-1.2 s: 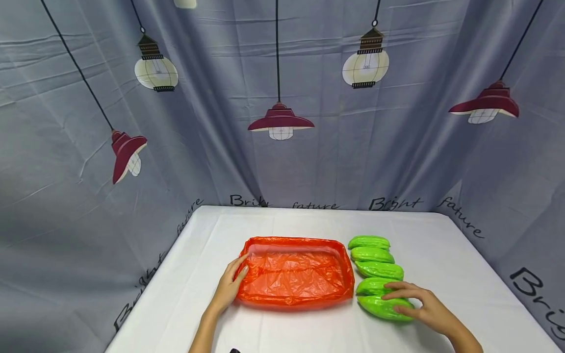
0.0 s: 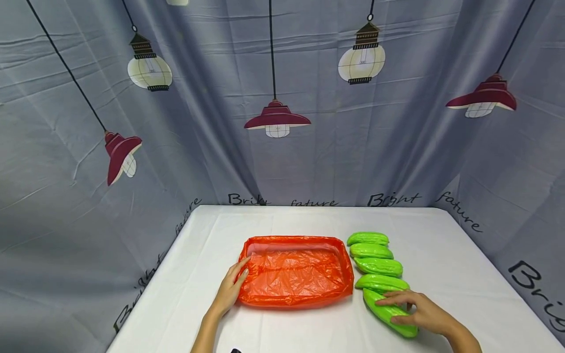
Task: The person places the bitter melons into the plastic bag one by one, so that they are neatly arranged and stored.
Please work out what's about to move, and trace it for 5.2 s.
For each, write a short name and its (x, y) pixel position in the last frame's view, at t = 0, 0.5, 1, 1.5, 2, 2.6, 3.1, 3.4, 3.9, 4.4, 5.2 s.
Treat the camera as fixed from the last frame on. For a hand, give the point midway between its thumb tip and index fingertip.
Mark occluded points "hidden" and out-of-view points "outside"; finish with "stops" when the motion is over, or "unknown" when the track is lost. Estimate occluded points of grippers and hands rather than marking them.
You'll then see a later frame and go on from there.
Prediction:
green bitter melon: (390, 314) (389, 315) (378, 309) (337, 278) (281, 257) (261, 267) (258, 273) stops
right hand: (390, 313) (388, 315) (378, 308) (342, 279) (284, 259) (262, 263) (258, 269) (258, 268) (273, 268) (341, 259) (388, 287)

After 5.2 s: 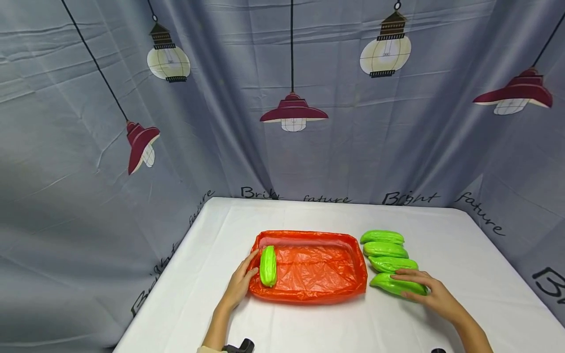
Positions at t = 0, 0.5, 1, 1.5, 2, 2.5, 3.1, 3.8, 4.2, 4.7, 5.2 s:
green bitter melon: (398, 285) (397, 293) (396, 294) (383, 281) (380, 275) (388, 279) (328, 242) (285, 263) stops
right hand: (404, 287) (399, 292) (397, 293) (387, 281) (383, 275) (391, 277) (332, 244) (287, 260) (284, 263) (285, 262) (304, 248)

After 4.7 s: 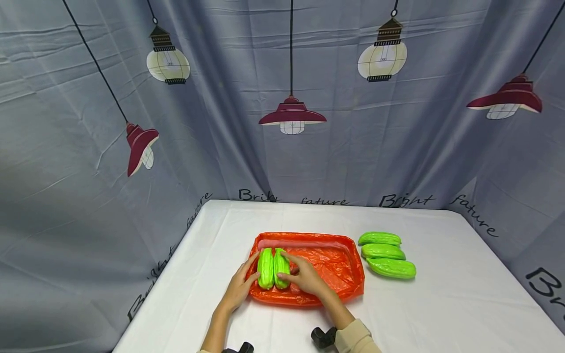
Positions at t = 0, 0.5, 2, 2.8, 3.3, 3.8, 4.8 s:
green bitter melon: (392, 268) (392, 268) (390, 268) (393, 280) (387, 285) (367, 260) (302, 252)
right hand: (284, 264) (304, 249) (392, 269) (393, 281) (389, 282) (374, 261) (305, 251)

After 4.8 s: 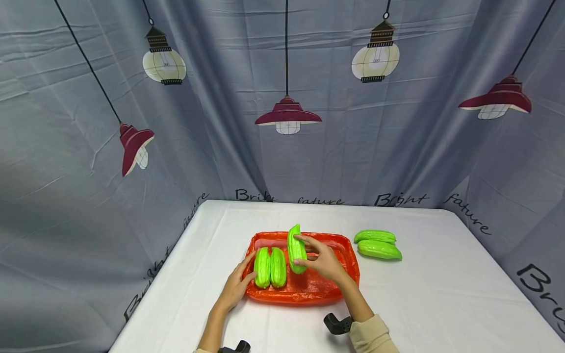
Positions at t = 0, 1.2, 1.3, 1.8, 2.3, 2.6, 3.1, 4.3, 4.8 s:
green bitter melon: (298, 250) (295, 267) stops
green bitter melon: (380, 250) (380, 250) (380, 250) (380, 250) (380, 250) (380, 250) (377, 249) (375, 265) (371, 268)
right hand: (301, 249) (294, 264) (294, 264) (299, 261) (330, 236) (356, 229) (375, 242) (376, 260) (373, 263)

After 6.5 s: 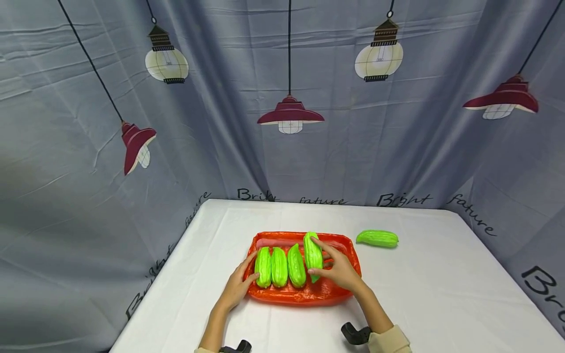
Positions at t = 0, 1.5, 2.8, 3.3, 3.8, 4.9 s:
green bitter melon: (313, 257) (313, 269) stops
green bitter melon: (378, 238) (378, 238) (376, 237) (376, 238) (375, 243) (369, 252)
right hand: (316, 256) (318, 263) (379, 233) (380, 237) (378, 242) (371, 251)

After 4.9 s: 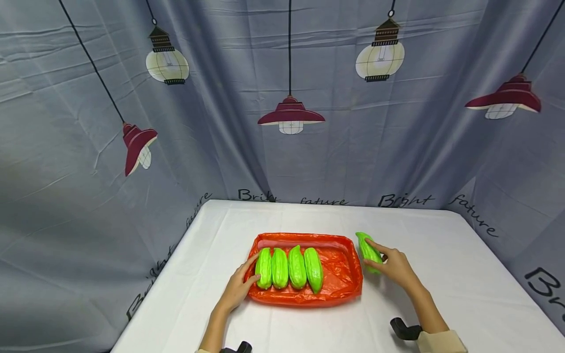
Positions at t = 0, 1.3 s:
green bitter melon: (370, 253) (331, 266)
right hand: (372, 252) (331, 264)

